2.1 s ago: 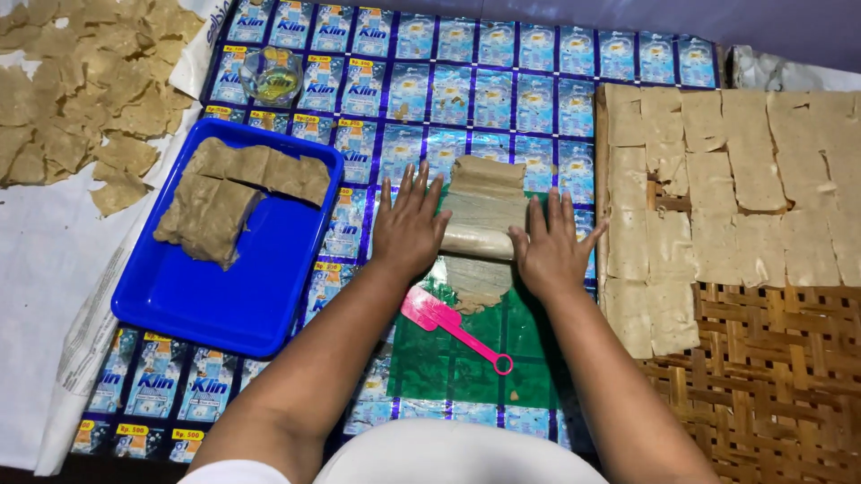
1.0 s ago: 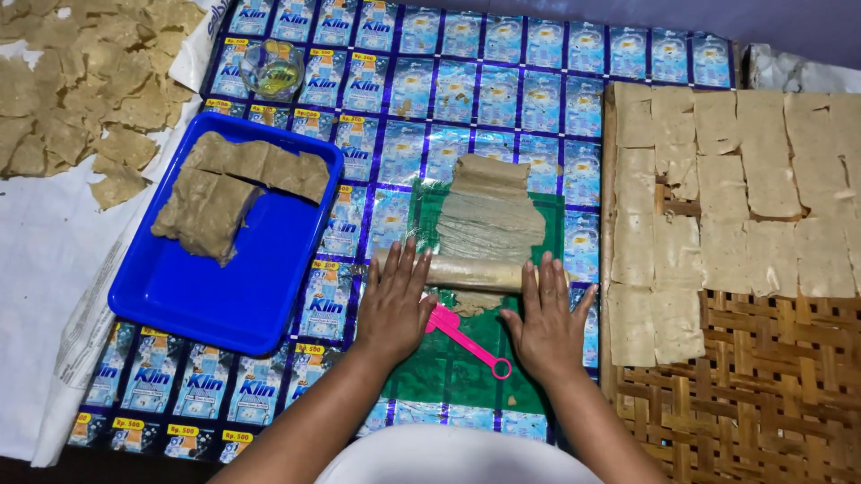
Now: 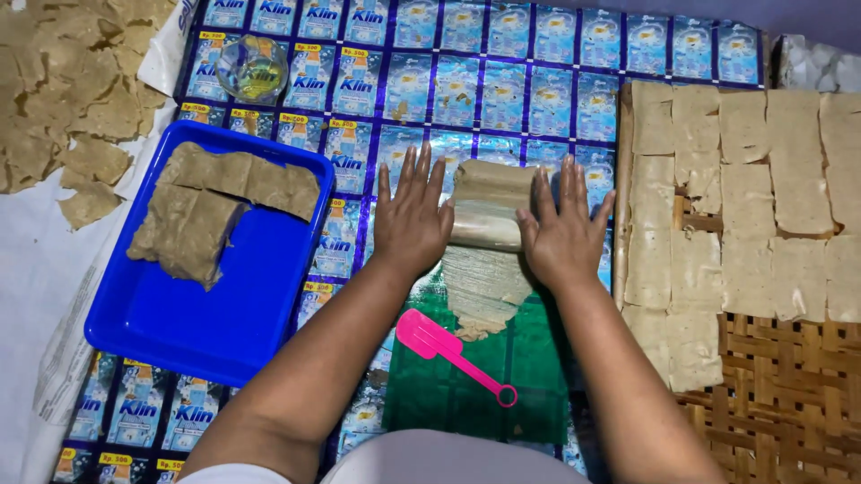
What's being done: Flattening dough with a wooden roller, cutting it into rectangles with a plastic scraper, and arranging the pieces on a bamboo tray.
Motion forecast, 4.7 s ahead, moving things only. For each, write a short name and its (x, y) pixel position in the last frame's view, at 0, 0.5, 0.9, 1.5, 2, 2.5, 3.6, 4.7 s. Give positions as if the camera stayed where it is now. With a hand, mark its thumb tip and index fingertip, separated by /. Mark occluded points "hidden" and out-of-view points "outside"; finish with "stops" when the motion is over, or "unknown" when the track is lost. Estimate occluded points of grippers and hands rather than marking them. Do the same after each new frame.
wooden rolling pin: (482, 230) (475, 288) (479, 296) (373, 247) (380, 258) (380, 256) stops
pink plastic scraper: (452, 355) (452, 355) (452, 364) (481, 357) (518, 351) (518, 318) (523, 239) (557, 290)
left hand: (450, 200)/(441, 159) (428, 314)/(435, 276) (440, 317)/(428, 287) (386, 318)/(353, 274) (396, 332)/(378, 287) stops
right hand: (519, 212)/(540, 172) (510, 334)/(539, 289) (455, 388)/(458, 364) (490, 393)/(499, 387) (513, 381)/(524, 370) (515, 343)/(522, 340) (522, 262)/(529, 258) (567, 294)/(566, 297)

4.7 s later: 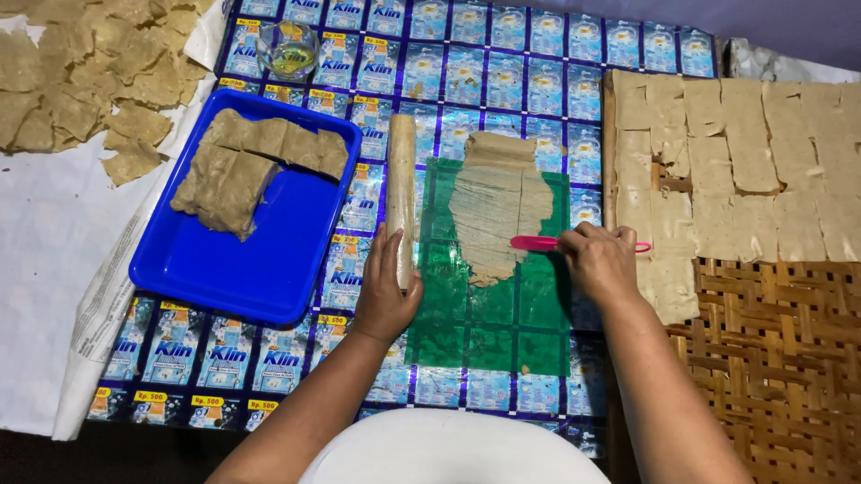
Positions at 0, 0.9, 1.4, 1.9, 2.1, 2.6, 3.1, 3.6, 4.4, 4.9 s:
pink plastic scraper: (558, 243) (543, 250) (521, 280) (464, 287) (461, 289) (521, 249) (509, 247) (494, 275) (480, 274) (481, 246)
right hand: (566, 249)/(566, 251) (550, 259)/(550, 256) (536, 296)/(531, 295) (469, 317)/(470, 311) (465, 315)/(472, 313) (537, 263)/(533, 257) (523, 253)/(520, 253) (510, 292)/(510, 287) (480, 285)/(488, 280) (479, 259)/(489, 254)

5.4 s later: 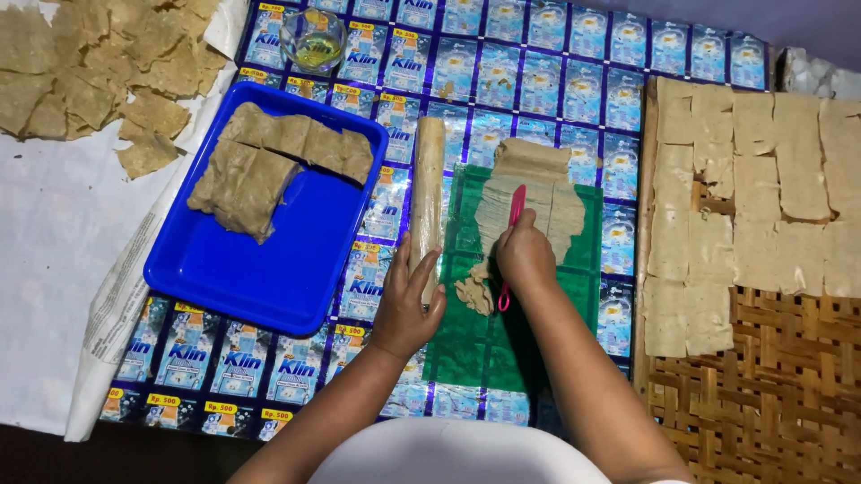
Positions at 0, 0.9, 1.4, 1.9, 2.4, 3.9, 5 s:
pink plastic scraper: (515, 219) (620, 199) (595, 199) (544, 192) (589, 212) (590, 211) (581, 210)
left hand: (439, 287)/(440, 249) (437, 286)/(441, 249) (437, 288)/(440, 250) (436, 289)/(440, 251) (435, 289)/(438, 251) (468, 299)/(477, 271) (483, 298)/(483, 263)
right hand: (512, 230)/(522, 226) (633, 209)/(629, 199) (609, 207)/(607, 204) (555, 203)/(555, 197) (601, 222)/(602, 220) (606, 224)/(603, 215) (587, 214)/(596, 226)

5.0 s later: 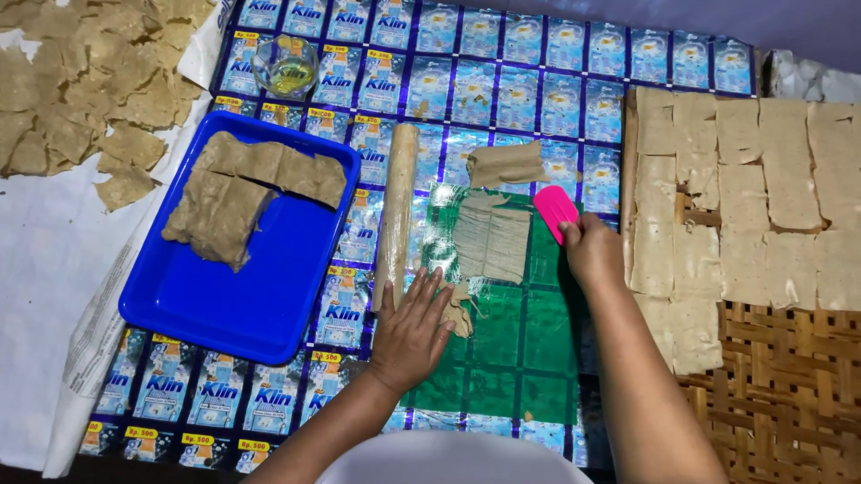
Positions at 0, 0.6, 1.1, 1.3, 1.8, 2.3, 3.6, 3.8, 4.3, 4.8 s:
pink plastic scraper: (562, 221) (536, 240) (540, 254) (559, 260) (570, 270) stops
thin flattened dough piece: (506, 246) (514, 243) (494, 251) (486, 258) (475, 291) (589, 330) (790, 353) (786, 355) (786, 354) (777, 347)
left hand: (454, 319)/(453, 284) (467, 223)/(485, 233) (452, 224)/(472, 237) (441, 234)/(465, 242) (460, 266)/(471, 282) (586, 286)/(581, 304) (799, 319)/(813, 315) (798, 321)/(814, 312) (798, 320)/(799, 313) (814, 320)/(829, 320)
right hand: (563, 227)/(574, 237) (540, 251)/(549, 256) (558, 286)/(556, 256) (563, 293)/(582, 263) (561, 304)/(548, 291) (669, 356)/(623, 342) outside/(850, 384) (858, 399)/(847, 380) (843, 394)/(850, 379) (850, 342)/(823, 315)

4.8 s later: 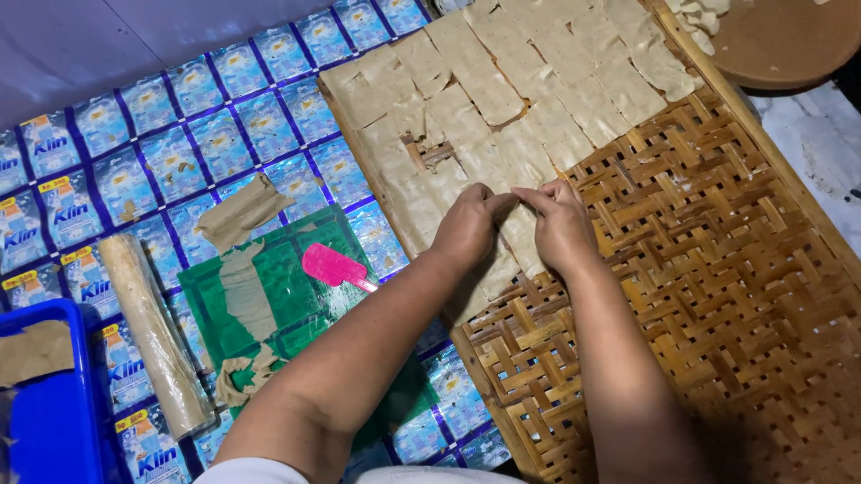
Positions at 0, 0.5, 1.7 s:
pink plastic scraper: (350, 274) (350, 274) (329, 268)
left hand: (503, 214)/(516, 206) (456, 264)/(461, 236) (201, 411)/(165, 391)
right hand: (543, 213)/(517, 202) (546, 202)/(549, 197) (351, 307)/(335, 288)

